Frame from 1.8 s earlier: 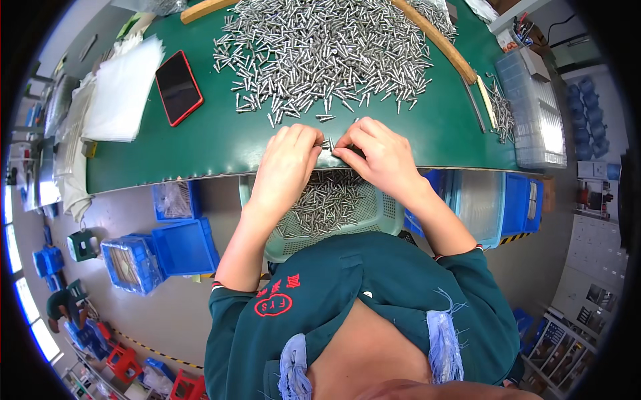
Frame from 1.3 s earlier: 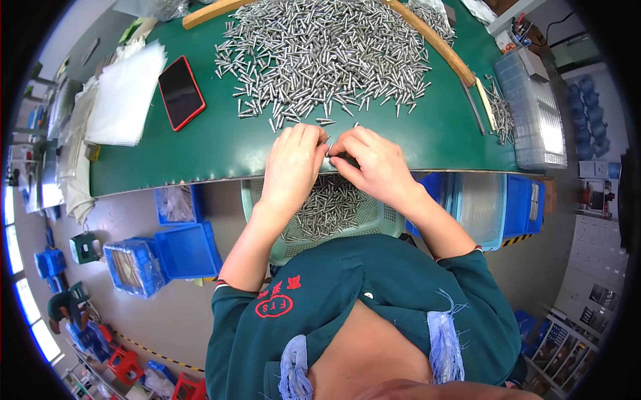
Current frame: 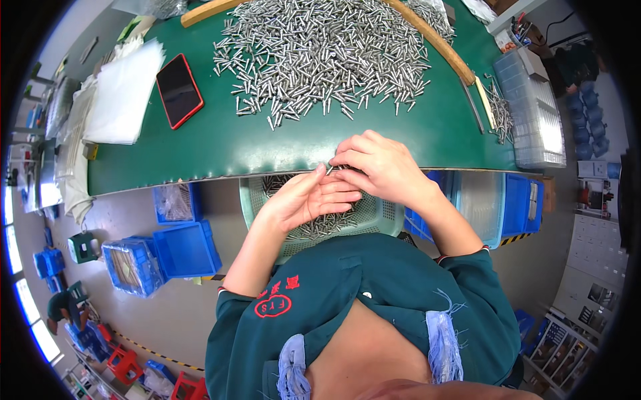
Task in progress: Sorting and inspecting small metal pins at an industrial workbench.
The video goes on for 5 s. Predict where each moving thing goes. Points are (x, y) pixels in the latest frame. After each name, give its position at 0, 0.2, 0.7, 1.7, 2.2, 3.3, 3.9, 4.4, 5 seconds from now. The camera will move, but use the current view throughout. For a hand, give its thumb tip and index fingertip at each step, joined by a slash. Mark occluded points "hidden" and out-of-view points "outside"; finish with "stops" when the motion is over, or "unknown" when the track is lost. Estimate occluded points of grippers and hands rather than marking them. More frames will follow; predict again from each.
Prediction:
bunch of small metal pins: (333, 168) (344, 176) (338, 183) (353, 175) hidden hidden hidden hidden hidden
left hand: (323, 163)/(348, 176) (332, 171)/(351, 178) (344, 186)/(352, 186) (336, 194)/(348, 190) (265, 135)/(265, 127) (326, 149)/(326, 135) (326, 150)/(327, 140) (318, 151)/(320, 139) (318, 157)/(315, 147)
right hand: (345, 172)/(340, 159) (347, 184)/(341, 171) (350, 190)/(340, 172) (354, 161)/(339, 166) (349, 170)/(339, 172) (350, 149)/(349, 134) (350, 155)/(350, 143) (341, 155)/(339, 142) (334, 160)/(333, 138)

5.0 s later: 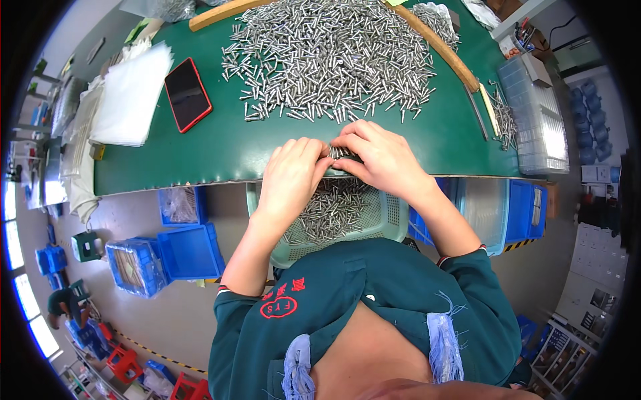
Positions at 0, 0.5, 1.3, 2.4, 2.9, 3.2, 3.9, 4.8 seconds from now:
bunch of small metal pins: (338, 152) (342, 170) (344, 184) (343, 180) (357, 174) (358, 174) (337, 205) hidden
left hand: (324, 163)/(320, 153) (332, 180)/(350, 183) (351, 184)/(360, 185) (347, 187)/(351, 185) (351, 198)/(357, 195) (339, 189)/(347, 186) (307, 152)/(316, 144) (337, 122)/(343, 111)
right hand: (339, 166)/(338, 144) (344, 175)/(341, 163) (356, 191)/(342, 173) (347, 188)/(339, 172) (360, 159)/(345, 170) (359, 159)/(347, 168) (343, 200)/(333, 193) (359, 147)/(360, 141)

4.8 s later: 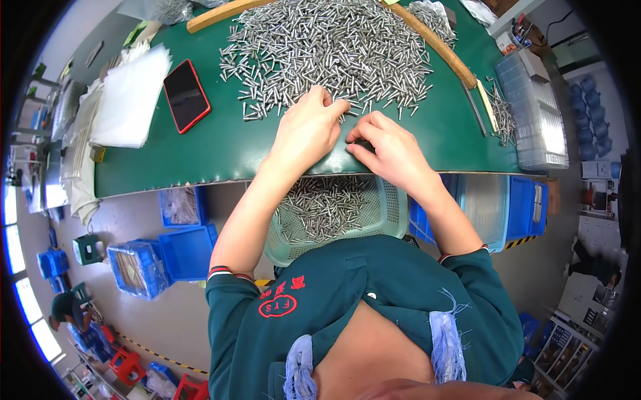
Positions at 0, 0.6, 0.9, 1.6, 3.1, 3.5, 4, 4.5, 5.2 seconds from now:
bunch of small metal pins: hidden (344, 134) (341, 133) (344, 147) (344, 182) (341, 185) (341, 184) (352, 183) (337, 209)
left hand: (334, 121)/(340, 110) (310, 120)/(309, 115) (322, 129)/(321, 123) (330, 152)/(328, 146) (349, 183)/(360, 185) (346, 186)/(357, 184) (349, 188)/(357, 188) (344, 197)/(354, 194) (296, 162)/(305, 154)
right hand: (356, 146)/(357, 140) (341, 144)/(343, 129) (341, 143)/(340, 129) (343, 159)/(343, 138) (358, 187)/(343, 171) (354, 188)/(343, 173) (352, 189)/(338, 171) (353, 170)/(343, 174) (342, 195)/(332, 195)

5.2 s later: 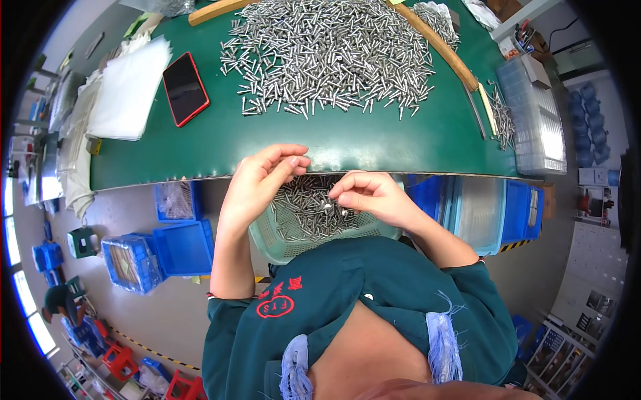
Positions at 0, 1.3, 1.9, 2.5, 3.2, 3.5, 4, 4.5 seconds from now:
bunch of small metal pins: hidden (327, 137) (337, 144) (328, 155) (329, 154) (325, 156) (336, 156) (336, 156)
left hand: (295, 158)/(304, 151) (307, 142)/(309, 133) (328, 148)/(332, 132) (322, 167)/(326, 151) (324, 166)/(325, 145) (306, 164)/(311, 145) (311, 159)/(306, 151) (320, 167)/(318, 158)
right hand: (340, 193)/(330, 193) (336, 142)/(328, 128) (348, 156)/(348, 148) (347, 162)/(345, 153) (350, 158)/(355, 149) (328, 166)/(327, 147) (337, 165)/(335, 149) (335, 167)/(335, 147)

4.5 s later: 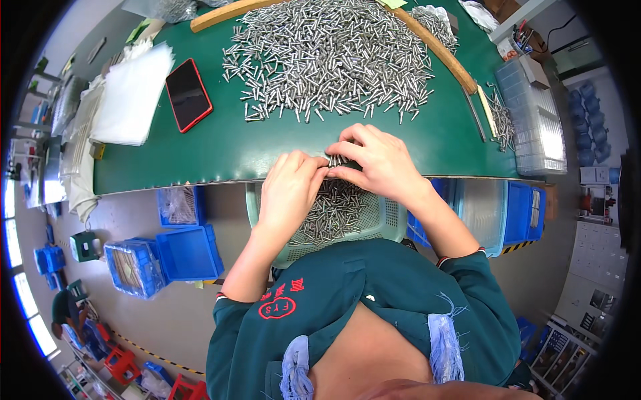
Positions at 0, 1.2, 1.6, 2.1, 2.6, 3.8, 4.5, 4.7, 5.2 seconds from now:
bunch of small metal pins: (338, 161) (339, 192) (340, 192) (336, 196) (356, 189) hidden hidden hidden hidden
left hand: (323, 171)/(321, 162) (351, 194)/(359, 196) (353, 197)/(360, 199) (352, 200)/(355, 201) (330, 197)/(342, 194) (315, 125)/(322, 107) (311, 140)/(313, 129) (303, 126)/(305, 113) (320, 152)/(316, 142)
right hand: (337, 171)/(337, 152) (354, 201)/(344, 184) (356, 202)/(345, 186) (347, 198)/(341, 187) (357, 175)/(345, 183) (342, 131)/(338, 116) (334, 155)/(333, 136) (333, 154)/(333, 142) (337, 156)/(339, 135)

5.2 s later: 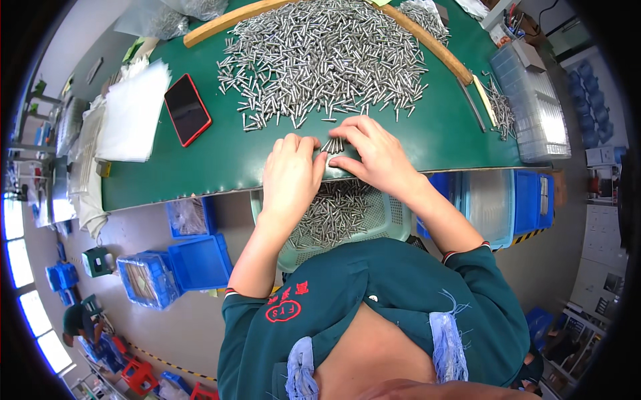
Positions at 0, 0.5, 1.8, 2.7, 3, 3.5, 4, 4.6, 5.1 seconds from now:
bunch of small metal pins: (334, 146) (341, 153) (343, 192) (352, 198) hidden hidden hidden hidden hidden
bunch of small metal pins: hidden hidden hidden hidden hidden (326, 126) (327, 152) (325, 158) (327, 158)
left hand: (320, 156)/(314, 146) (331, 182)/(335, 175) (348, 195)/(356, 197) (308, 182)/(318, 174) (293, 154)/(295, 144) (321, 136)/(316, 121) (321, 159)/(320, 147) (316, 169)/(317, 153) (312, 170)/(320, 158)
right hand: (337, 159)/(337, 138) (339, 162)/(337, 145) (354, 197)/(344, 186) (354, 182)/(346, 187) (352, 163)/(346, 157) (343, 132)/(341, 124) (338, 155)/(338, 143) (339, 157)/(338, 150) (336, 154)/(333, 149)

